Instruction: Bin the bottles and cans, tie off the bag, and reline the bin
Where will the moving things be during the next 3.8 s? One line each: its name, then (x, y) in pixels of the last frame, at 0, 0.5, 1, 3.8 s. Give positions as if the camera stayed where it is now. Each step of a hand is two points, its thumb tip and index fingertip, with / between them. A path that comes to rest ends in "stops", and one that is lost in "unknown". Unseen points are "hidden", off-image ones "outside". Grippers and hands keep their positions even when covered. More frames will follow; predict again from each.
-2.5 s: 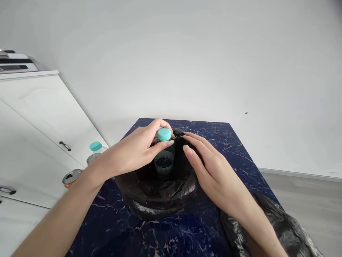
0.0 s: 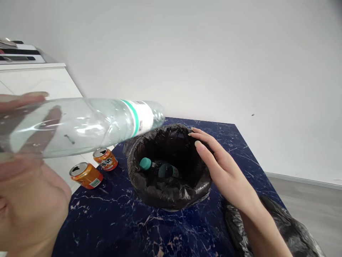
yellow-orange soda can: (87, 176) (87, 176) (87, 176) (146, 130)

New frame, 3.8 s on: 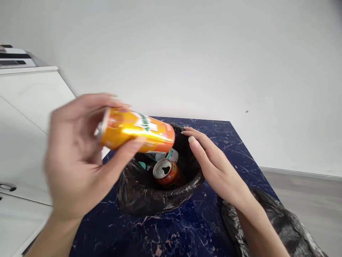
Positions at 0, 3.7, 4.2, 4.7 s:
translucent black trash bag: (159, 184) (171, 153) (169, 153) (169, 147)
left hand: (135, 133)/(117, 97) (102, 143)/(101, 142) (115, 162)/(141, 126) (116, 112)/(139, 104)

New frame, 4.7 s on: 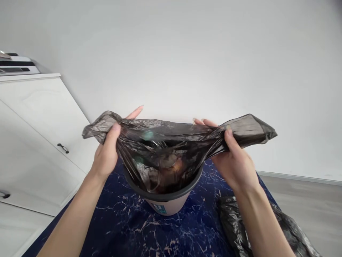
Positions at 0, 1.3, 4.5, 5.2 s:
translucent black trash bag: (168, 151) (185, 167) (183, 199) (178, 201)
left hand: (120, 119)/(141, 111) (186, 143)/(183, 173) (185, 194)/(189, 176) (184, 193)/(190, 178)
right hand: (227, 127)/(207, 122) (169, 193)/(180, 202) (205, 178)/(181, 213) (208, 169)/(205, 180)

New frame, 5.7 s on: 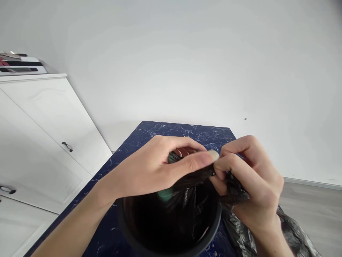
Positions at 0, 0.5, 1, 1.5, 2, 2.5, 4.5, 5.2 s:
translucent black trash bag: (184, 196) (173, 194) (169, 197) (169, 190) (174, 190) (175, 199) (291, 128) (232, 166)
mauve waste bin with grey rim: (169, 211) (169, 211) (169, 211) (169, 211) (169, 211) (169, 211) (167, 195) (155, 163)
left hand: (213, 158)/(212, 157) (190, 151)/(181, 159) (149, 154)/(147, 150) (117, 153)/(114, 155) (135, 144)/(134, 135) (207, 162)/(213, 145) (181, 234)/(160, 231) (166, 167)/(156, 175)
right hand: (221, 166)/(225, 182) (202, 171)/(213, 183) (200, 178)/(201, 175) (207, 169)/(212, 162) (211, 166)/(212, 163) (182, 182)/(169, 172) (299, 113)/(280, 118) (254, 155)/(255, 157)

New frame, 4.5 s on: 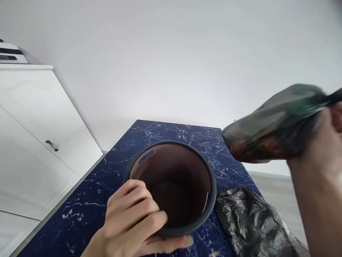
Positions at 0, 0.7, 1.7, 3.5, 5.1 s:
translucent black trash bag: (278, 127) (224, 163) (225, 166) stops
crumpled black trash bag: (254, 223) (254, 223) (254, 223) (147, 256) outside
mauve waste bin with grey rim: (171, 189) (156, 161) (158, 157) (148, 169) (148, 169)
left hand: (187, 222)/(168, 220) (169, 164)/(160, 171) (166, 163)/(160, 166) (133, 232)/(146, 235) (142, 221)/(143, 217)
right hand: (282, 116)/(267, 120) (243, 153)/(244, 155) (262, 202)/(265, 196) outside/(187, 242) outside

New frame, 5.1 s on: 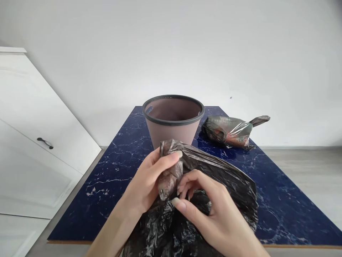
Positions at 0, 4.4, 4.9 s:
left hand: (184, 153)/(179, 158) (142, 143)/(144, 141) (150, 152)/(151, 152)

